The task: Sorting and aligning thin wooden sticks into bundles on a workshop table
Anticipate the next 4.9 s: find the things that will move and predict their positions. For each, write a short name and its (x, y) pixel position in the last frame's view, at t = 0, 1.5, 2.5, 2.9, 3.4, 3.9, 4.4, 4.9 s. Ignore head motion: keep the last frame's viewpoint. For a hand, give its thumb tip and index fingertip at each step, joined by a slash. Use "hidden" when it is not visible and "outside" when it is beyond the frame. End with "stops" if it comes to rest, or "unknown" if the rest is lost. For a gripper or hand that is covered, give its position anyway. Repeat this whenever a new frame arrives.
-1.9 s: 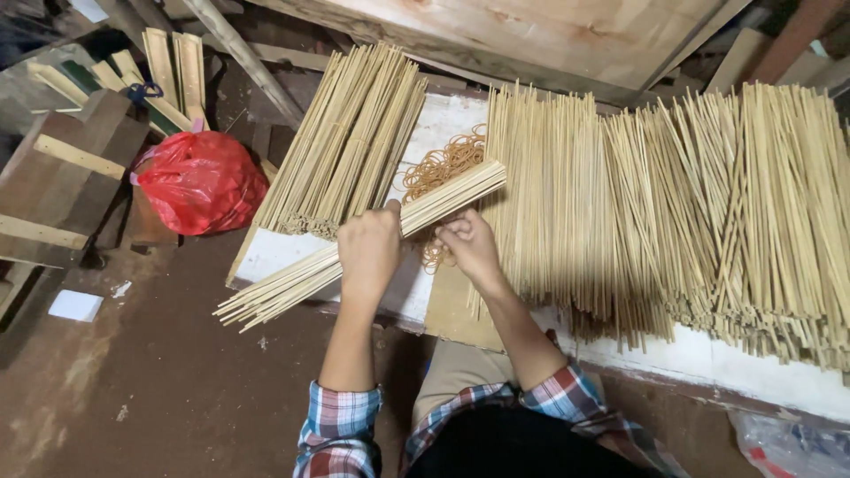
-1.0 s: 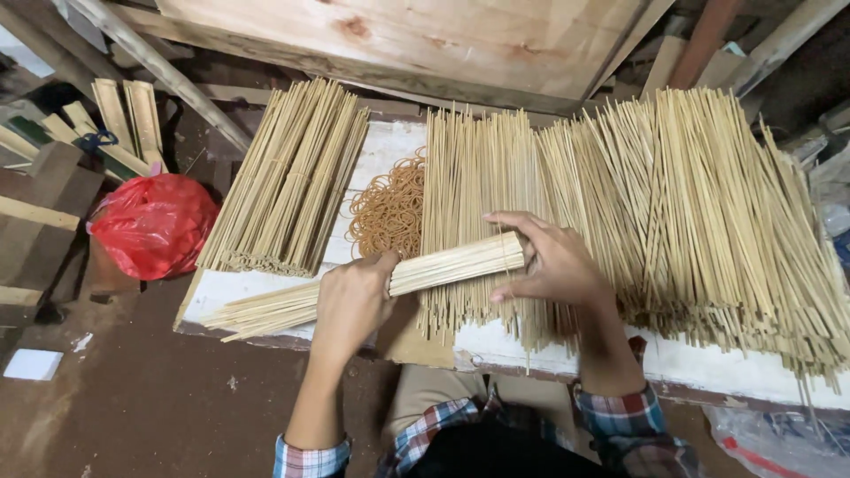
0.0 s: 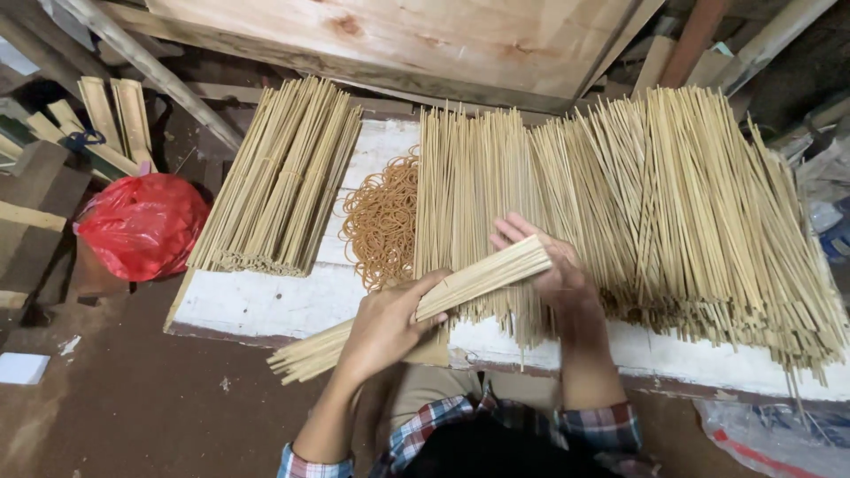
banded bundle of wooden sticks: (412, 307) (473, 211) (434, 209) (277, 171) (249, 160) (251, 160) (267, 169) (267, 169)
left hand: (440, 321)/(451, 277) (503, 199)/(502, 210) (453, 220)/(454, 227) (268, 212)/(272, 220) (234, 180)/(231, 171) (244, 172)/(223, 163) (321, 179)/(293, 155) (588, 259)/(596, 252)
right hand: (552, 254)/(508, 218) (447, 255)/(451, 247) (419, 262)/(426, 241) (253, 228)/(264, 211) (212, 187)/(236, 158) (221, 195)/(244, 154) (317, 222)/(325, 188) (629, 260)/(629, 261)

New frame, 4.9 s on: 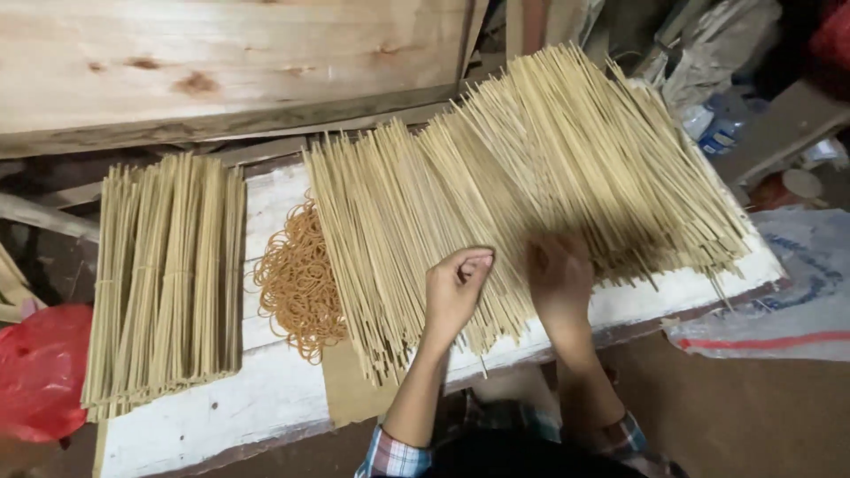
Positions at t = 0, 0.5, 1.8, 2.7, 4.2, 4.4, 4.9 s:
small bunch of thin wooden sticks: hidden hidden (457, 236) (451, 222) (430, 223) stops
left hand: (488, 263)/(493, 253) (542, 213)/(529, 216) (466, 257)/(451, 241) (459, 255)/(447, 243) (446, 278)/(438, 258) (448, 283)/(439, 264) (452, 286)/(450, 266)
right hand: (527, 246)/(529, 247) (544, 217)/(550, 201) (504, 224)/(498, 209) (517, 207)/(512, 191) (490, 250)/(482, 232) (505, 239)/(502, 233) (455, 259)/(451, 252)

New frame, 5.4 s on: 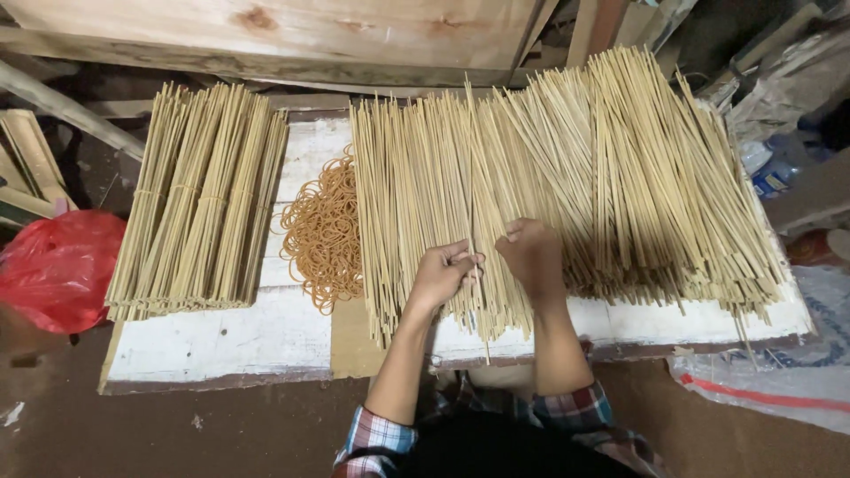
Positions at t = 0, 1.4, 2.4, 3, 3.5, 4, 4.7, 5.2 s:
small bunch of thin wooden sticks: (471, 193) (441, 199) (305, 268) stops
small bunch of thin wooden sticks: hidden hidden hidden hidden hidden (470, 204) (460, 187) (468, 199)
left hand: (472, 265)/(469, 245) (453, 293)/(446, 268) (366, 301)/(350, 288) (493, 269)/(484, 258) (501, 272)/(477, 259) (481, 265)/(481, 255) (474, 271)/(470, 245) (474, 281)/(468, 256)
right hand: (500, 248)/(505, 238) (440, 250)/(444, 241) (394, 296)/(387, 289) (500, 260)/(509, 250) (501, 265)/(508, 258) (509, 259)/(515, 268) (512, 258)/(510, 256) (483, 277)/(486, 260)

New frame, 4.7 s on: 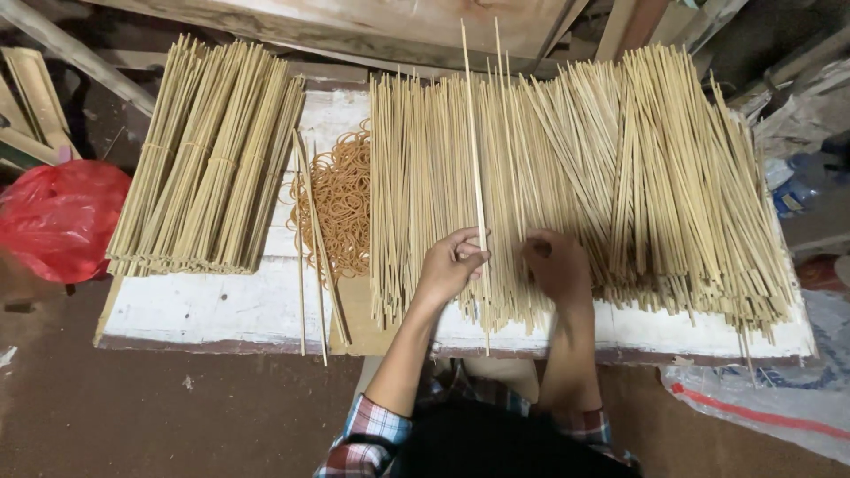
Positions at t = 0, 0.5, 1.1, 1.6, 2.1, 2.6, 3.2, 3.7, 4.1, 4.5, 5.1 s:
small bunch of thin wooden sticks: (477, 173) (484, 186) (323, 249) (318, 248) (313, 244) (313, 244) (313, 244) (313, 244) (313, 244) hidden hidden
small bunch of thin wooden sticks: hidden hidden hidden hidden hidden hidden (519, 167) (505, 179) (356, 226) (314, 238) (314, 238)
left hand: (485, 258)/(484, 232) (485, 269)/(480, 243) (330, 320)/(320, 293) (307, 303)/(298, 284) (495, 262)/(493, 247) (516, 264)/(493, 250) (511, 259)/(506, 246) (499, 255)/(491, 244) (371, 290)/(359, 278) (330, 295)/(319, 289) (502, 256)/(507, 250)
right hand: (524, 249)/(523, 247) (494, 265)/(498, 249) (336, 317)/(327, 280) (329, 310)/(325, 290) (515, 253)/(518, 248) (516, 257)/(520, 249) (527, 251)/(527, 240) (505, 265)/(502, 254) (379, 323)/(368, 294) (338, 312)/(340, 303) (504, 267)/(516, 265)

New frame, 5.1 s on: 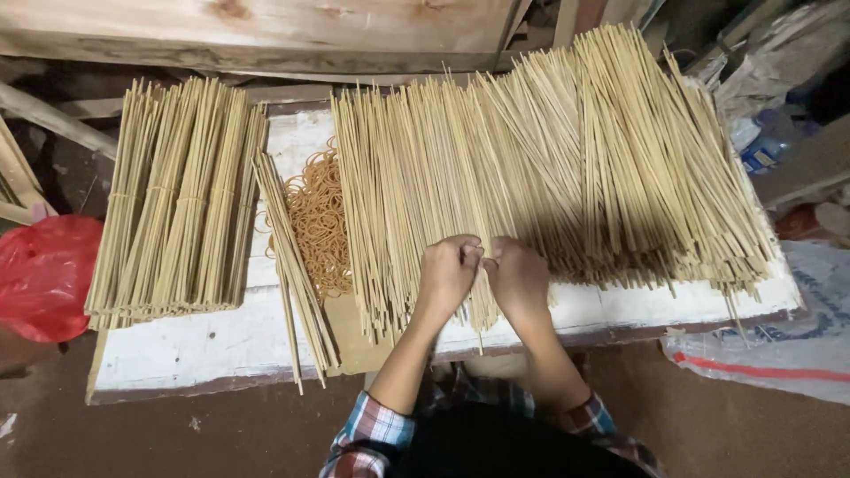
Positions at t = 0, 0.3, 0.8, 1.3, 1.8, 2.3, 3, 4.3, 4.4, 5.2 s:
small bunch of thin wooden sticks: hidden (472, 197) (471, 174) (466, 183) (466, 169) (334, 236) (284, 268) hidden hidden hidden
small bunch of thin wooden sticks: hidden hidden hidden hidden hidden hidden hidden (485, 170) (486, 168) (484, 147)
left hand: (478, 254)/(482, 247) (485, 255)/(480, 247) (481, 254)/(483, 246) (483, 253)/(477, 246) (480, 250)/(473, 241) (358, 305)/(354, 294) (397, 291)/(391, 282) (486, 248)/(483, 232) (485, 248)/(477, 227) (485, 247)/(484, 229)
right hand: (483, 264)/(494, 260) (482, 260)/(487, 245) (487, 260)/(488, 240) (502, 246)/(506, 253) (498, 243)/(495, 235) (372, 324)/(360, 285) (398, 299)/(393, 292) (487, 248)/(496, 233) (491, 249)/(499, 234) (494, 254)/(493, 243)

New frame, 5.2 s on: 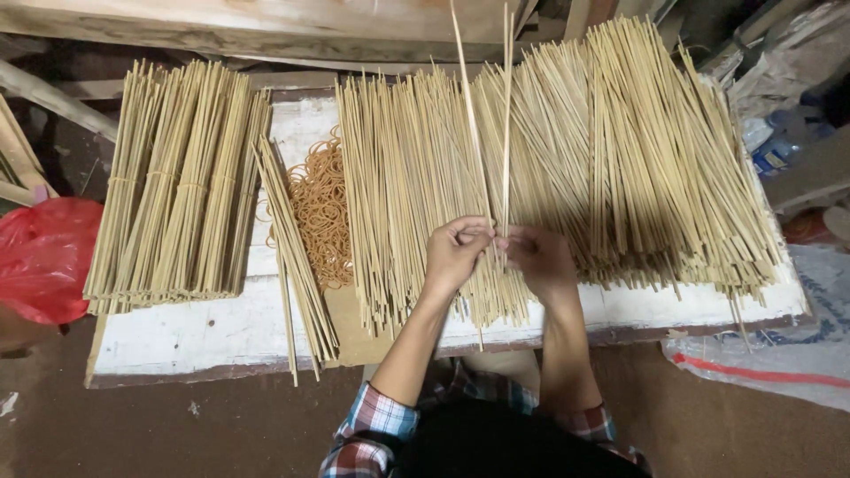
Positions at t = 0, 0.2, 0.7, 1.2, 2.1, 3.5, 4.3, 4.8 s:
small bunch of thin wooden sticks: (491, 139) (461, 155) (296, 249) (288, 250) (288, 250) hidden hidden hidden
small bunch of thin wooden sticks: hidden hidden hidden hidden hidden (488, 152) (437, 171) (283, 260)
left hand: (489, 241)/(489, 223) (463, 242)/(460, 229) (307, 301)/(303, 292) (318, 286)/(319, 287) (488, 243)/(480, 230) (487, 231)/(483, 217) (451, 263)/(453, 250) (304, 322)/(298, 300)
right hand: (498, 249)/(497, 238) (480, 253)/(482, 247) (325, 327)/(316, 297) (340, 318)/(334, 311) (498, 242)/(500, 233) (495, 231)/(500, 215) (452, 273)/(463, 245) (309, 331)/(309, 289)

